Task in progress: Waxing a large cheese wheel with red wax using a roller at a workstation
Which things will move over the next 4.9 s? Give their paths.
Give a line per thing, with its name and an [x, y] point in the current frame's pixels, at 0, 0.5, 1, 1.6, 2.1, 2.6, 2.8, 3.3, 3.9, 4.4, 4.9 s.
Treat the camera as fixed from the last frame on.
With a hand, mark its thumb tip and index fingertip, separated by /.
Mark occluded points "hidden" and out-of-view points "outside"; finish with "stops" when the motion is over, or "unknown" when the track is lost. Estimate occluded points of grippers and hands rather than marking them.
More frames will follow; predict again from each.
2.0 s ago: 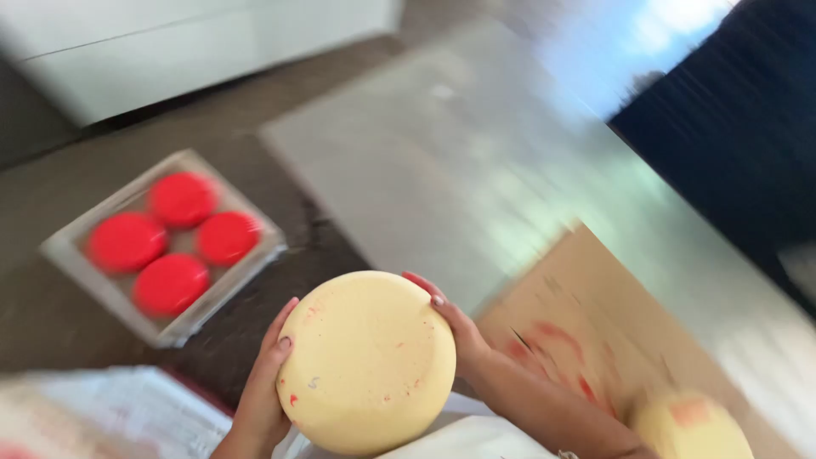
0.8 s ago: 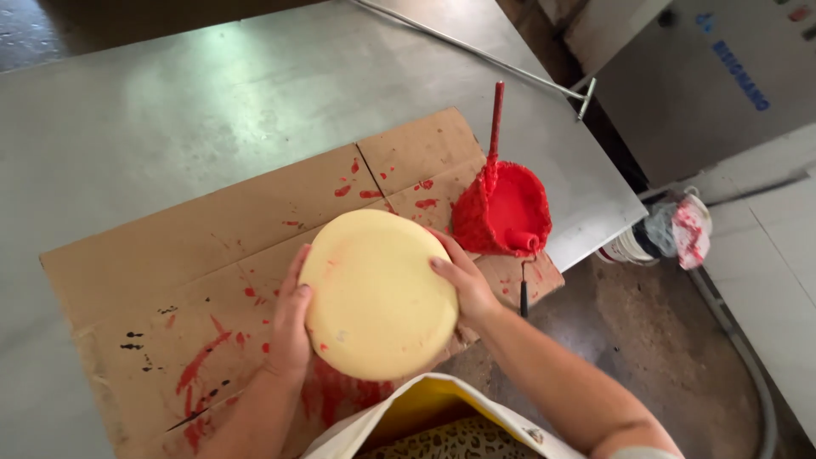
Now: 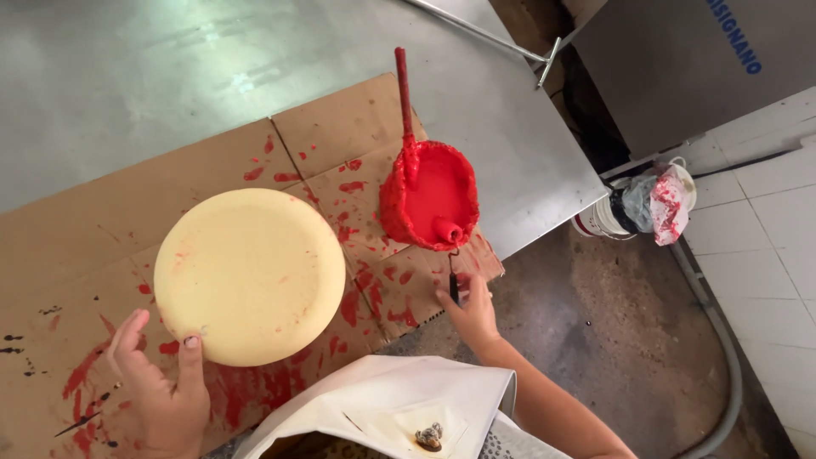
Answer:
small red paint roller with black handle: [447, 231] [449, 230] [459, 199] [421, 179] [423, 179] [433, 169] [425, 173] [454, 174] [477, 186] [459, 193] [336, 206]
left hand: [191, 340]/[143, 314] [204, 371]/[163, 354] [210, 389]/[174, 371] [199, 411]/[163, 395] [210, 408]/[174, 391] [214, 406]/[178, 389] [218, 407]/[181, 389] [198, 414]/[162, 395] outside/[96, 440] outside/[89, 449] [201, 445]/[166, 426]
right hand: [439, 293]/[456, 283] [461, 282]/[459, 280] [494, 250]/[484, 258] [463, 220]/[458, 225] [465, 220]/[459, 226] [471, 213]/[466, 217] [463, 216]/[456, 222] [486, 222]/[474, 230] [493, 243]/[479, 246] [477, 243]/[464, 247] [392, 249]/[378, 267]

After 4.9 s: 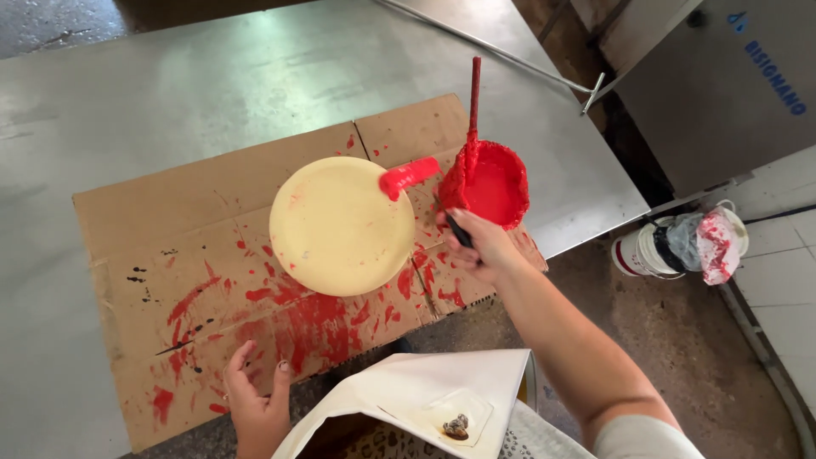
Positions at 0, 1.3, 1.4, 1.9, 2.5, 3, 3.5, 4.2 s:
small red paint roller with black handle: [409, 176] [410, 171] [417, 192] [421, 190] [419, 195] [420, 192] [421, 177] [414, 188]
left hand: [281, 356]/[251, 343] [393, 279]/[353, 232] [396, 277]/[353, 232] [353, 298]/[353, 234] [385, 288]/[357, 236] [355, 296]/[357, 237] [401, 275]/[378, 225] [402, 280]/[372, 219]
right hand: [454, 211]/[441, 224] [450, 212]/[437, 215] [461, 233]/[447, 237] [459, 231]/[447, 234] [459, 238]/[448, 242] [459, 237]/[447, 239] [455, 222]/[442, 224] [447, 232]/[438, 233]

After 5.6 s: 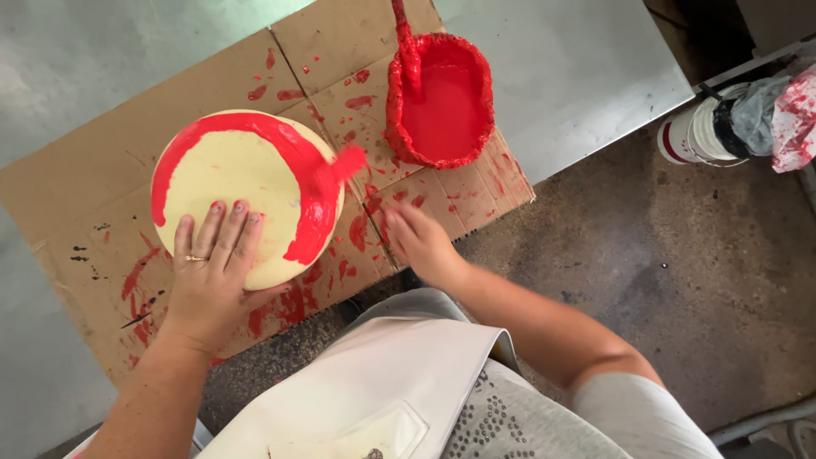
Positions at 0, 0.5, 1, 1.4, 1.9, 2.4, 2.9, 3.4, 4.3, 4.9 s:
large pale yellow cheese wheel: [245, 199] [233, 198] [230, 196] [229, 197] [234, 195] [234, 197] [233, 202] stops
small red paint roller with black handle: [338, 170] [328, 188] [332, 165] [372, 165] [337, 236] [319, 176] [300, 126] [321, 190] [276, 109] [282, 123]
left hand: [290, 282]/[257, 218] [317, 251]/[245, 200] [317, 247]/[245, 199] [311, 256]/[242, 203] [312, 258]/[243, 203] [310, 263]/[241, 210] [295, 280]/[239, 226] [292, 292]/[242, 234] [297, 289]/[248, 227] [253, 284]/[242, 248]
right hand: [390, 213]/[384, 231] [382, 233]/[368, 242] [385, 210]/[378, 210] [419, 214]/[408, 219] [397, 274]/[391, 260] [374, 224]/[361, 203] [362, 179]/[346, 175] [378, 234]/[361, 218] [342, 158]/[326, 170] [346, 165]/[334, 180]

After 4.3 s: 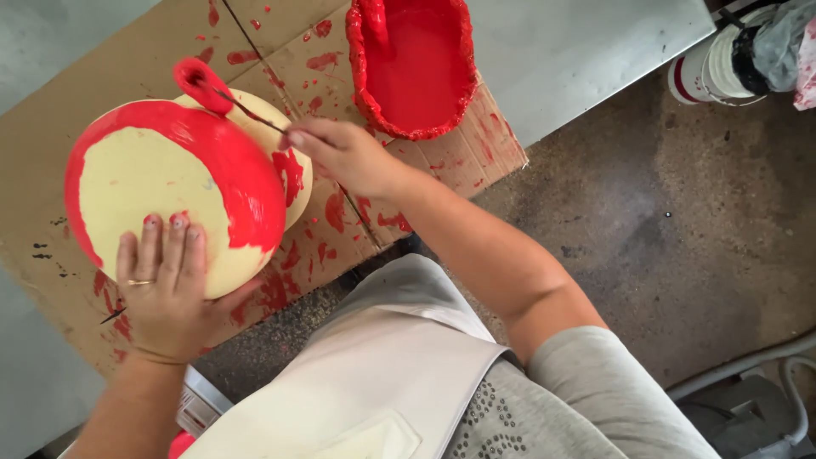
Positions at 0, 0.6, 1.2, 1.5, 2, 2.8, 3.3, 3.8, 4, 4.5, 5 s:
large pale yellow cheese wheel: [175, 199] [175, 203] [176, 201] [173, 206] [177, 206] [181, 215] [180, 220] [188, 217] [191, 222] [199, 213] [175, 186]
small red paint roller with black handle: [204, 85] [216, 101] [322, 158] [305, 218] [222, 131] [313, 173] [286, 171] [267, 121] [317, 203] [287, 137] [304, 192]
left hand: [264, 287]/[196, 228] [215, 286]/[195, 249] [150, 245]/[138, 242] [122, 246]/[110, 236] [125, 248]/[109, 235] [112, 242]/[98, 198] [116, 244]/[92, 208] [133, 254]/[116, 242] [132, 258]/[123, 240] [182, 297]/[180, 260] [277, 256]/[182, 218]
right hand: [294, 138]/[279, 152] [301, 146]/[292, 162] [392, 219]/[371, 204] [374, 245]/[362, 235] [305, 177]/[328, 191] [377, 206]/[370, 216] [343, 208]/[349, 234] [328, 170]/[339, 202] [365, 238]/[378, 273] [349, 181]/[357, 214] [358, 227]/[363, 257]

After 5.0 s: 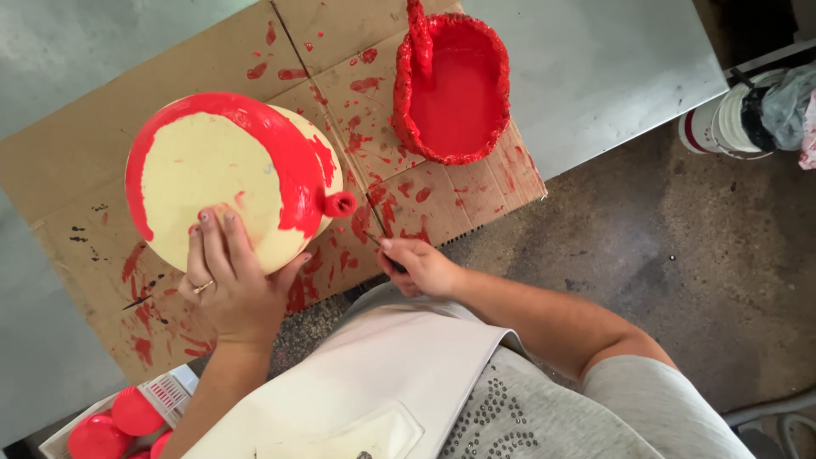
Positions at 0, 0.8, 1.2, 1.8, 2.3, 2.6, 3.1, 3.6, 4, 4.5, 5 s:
small red paint roller with black handle: [338, 204] [328, 149] [333, 209] [303, 145] [339, 205] [339, 161] [208, 191] [178, 153] [337, 122] [323, 232] [339, 223]
left hand: [312, 260]/[233, 216] [319, 240]/[251, 187] [303, 259]/[250, 189] [314, 238]/[242, 174] [320, 255]/[246, 176] [292, 294]/[237, 249] [212, 364]/[188, 335] [182, 366]/[179, 336] [178, 353]/[143, 314] [195, 277]/[186, 226] [191, 303]/[147, 258]
right hand: [384, 242]/[385, 270] [369, 198]/[371, 231] [375, 242]/[380, 275] [357, 198]/[368, 232] [398, 242]/[412, 268] [407, 228]/[403, 205] [291, 203]/[293, 191] [263, 209]/[263, 189] [394, 203]/[402, 188] [365, 299]/[367, 277] [391, 271]/[385, 263]

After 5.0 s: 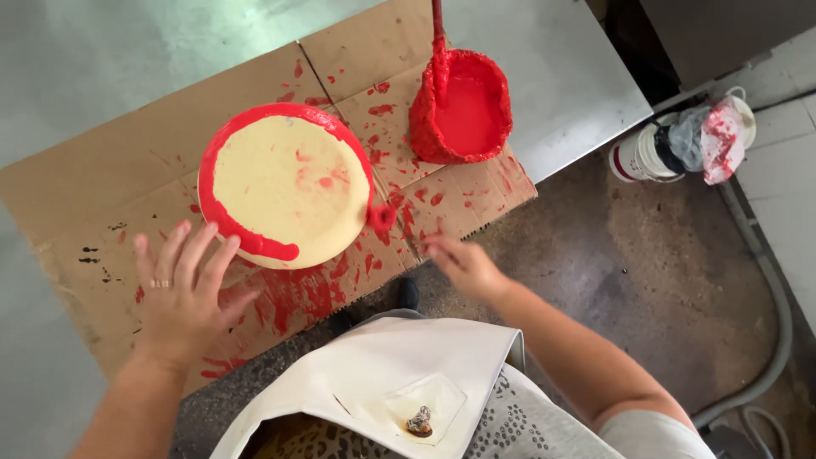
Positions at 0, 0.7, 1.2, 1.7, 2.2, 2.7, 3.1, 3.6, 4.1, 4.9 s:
small red paint roller with black handle: [381, 217] [369, 228] [374, 220] [374, 228] [359, 209] [342, 229] [355, 240] [346, 245] [322, 255] [273, 215]
left hand: [261, 287]/[231, 240] [304, 357]/[270, 327] [322, 367]/[286, 339] [337, 374]/[301, 351] [346, 384]/[309, 363] [350, 376]/[312, 355] [348, 370]/[310, 350] [304, 395]/[267, 373] [261, 413]/[226, 388] [226, 415]/[215, 390]
right hand: [432, 254]/[422, 251] [430, 259]/[421, 246] [439, 239]/[425, 235] [442, 242]/[429, 234] [429, 199]/[416, 199] [409, 222]/[395, 219] [414, 252]/[404, 242] [408, 290]/[383, 288] [366, 294]/[368, 318] [330, 269]/[319, 315]

